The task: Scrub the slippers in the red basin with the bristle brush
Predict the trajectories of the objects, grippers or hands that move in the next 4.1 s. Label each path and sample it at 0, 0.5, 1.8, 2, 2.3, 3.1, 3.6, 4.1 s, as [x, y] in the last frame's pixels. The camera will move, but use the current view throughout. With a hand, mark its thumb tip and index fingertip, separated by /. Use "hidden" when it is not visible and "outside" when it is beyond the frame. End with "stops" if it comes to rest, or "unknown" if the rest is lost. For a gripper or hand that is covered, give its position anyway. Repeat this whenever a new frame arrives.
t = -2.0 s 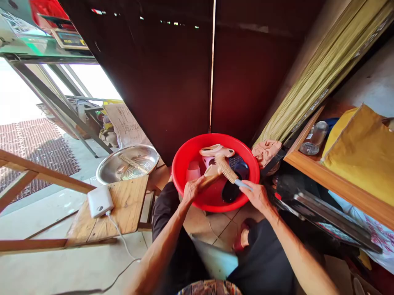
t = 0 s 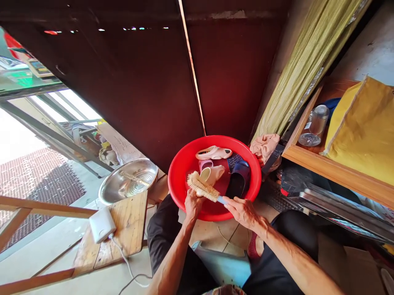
bristle brush with blue handle: [209, 192] [224, 173] [225, 179] [226, 178] [229, 173] [242, 168] [245, 168] [242, 163]
cream slipper with striped insole: [210, 177] [207, 180] hidden hidden [209, 184] [223, 181] stops
right hand: [227, 203]/[222, 196] [234, 184]/[231, 182] [234, 191]/[231, 188] [233, 191]/[231, 187] [238, 188]/[236, 182] [249, 183]/[246, 178] [250, 182]/[247, 176] [250, 176]/[246, 171]

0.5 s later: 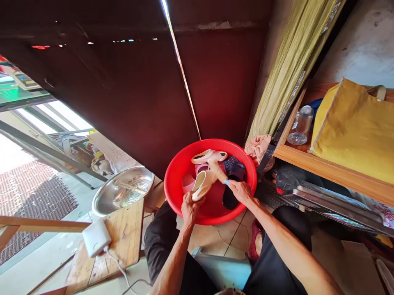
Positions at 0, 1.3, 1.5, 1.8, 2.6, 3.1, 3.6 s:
bristle brush with blue handle: [221, 175] [222, 181] [223, 180] [225, 175] [238, 168] [241, 168] [237, 164]
cream slipper with striped insole: [204, 183] hidden hidden [207, 187] [220, 183] stops
right hand: [230, 185]/[228, 183] [231, 192]/[229, 190] [231, 192]/[228, 189] [235, 189]/[232, 183] [245, 183]/[242, 178] [247, 182]/[244, 176] [246, 177]/[242, 172]

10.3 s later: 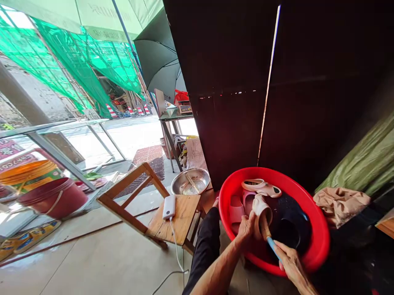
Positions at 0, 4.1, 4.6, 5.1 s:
cream slipper with striped insole: [261, 216] hidden hidden [254, 202]
right hand: [273, 243]/[268, 244] [273, 237]/[271, 237] [274, 237]/[273, 236] [272, 230]/[271, 242]

